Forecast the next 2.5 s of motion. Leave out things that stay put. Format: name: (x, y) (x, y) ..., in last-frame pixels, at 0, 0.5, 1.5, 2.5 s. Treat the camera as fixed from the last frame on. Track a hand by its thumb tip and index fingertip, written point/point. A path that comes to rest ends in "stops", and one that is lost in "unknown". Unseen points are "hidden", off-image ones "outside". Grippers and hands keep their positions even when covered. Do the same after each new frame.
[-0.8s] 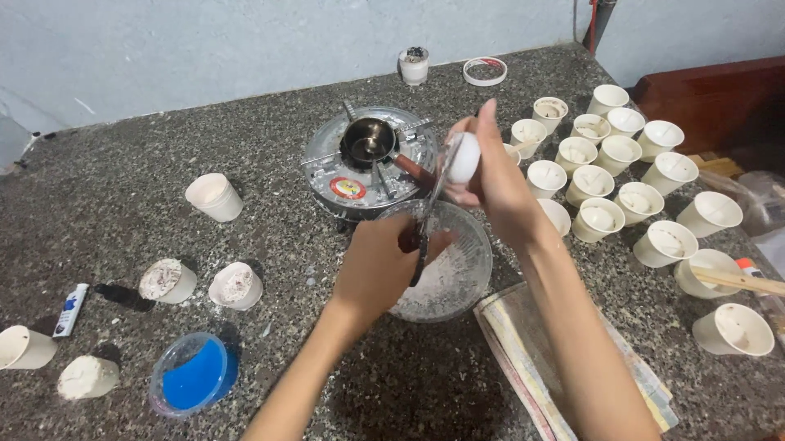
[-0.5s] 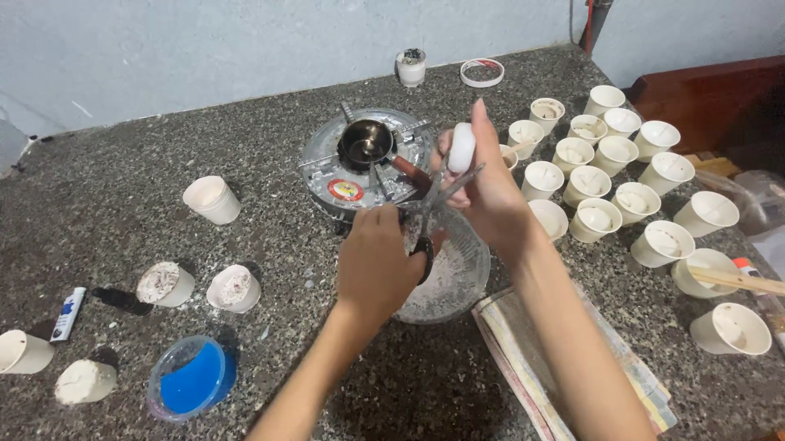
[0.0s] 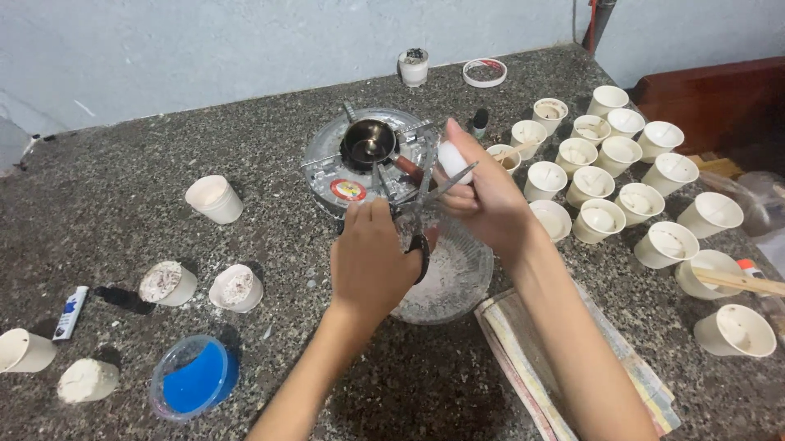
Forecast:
left hand: (418, 245)/(380, 209) (422, 241)/(403, 260) (444, 232)/(409, 257) (433, 235)/(392, 230)
right hand: (452, 111)/(465, 179) (456, 112)/(472, 176) (453, 124)/(448, 161) (449, 133)/(456, 162)

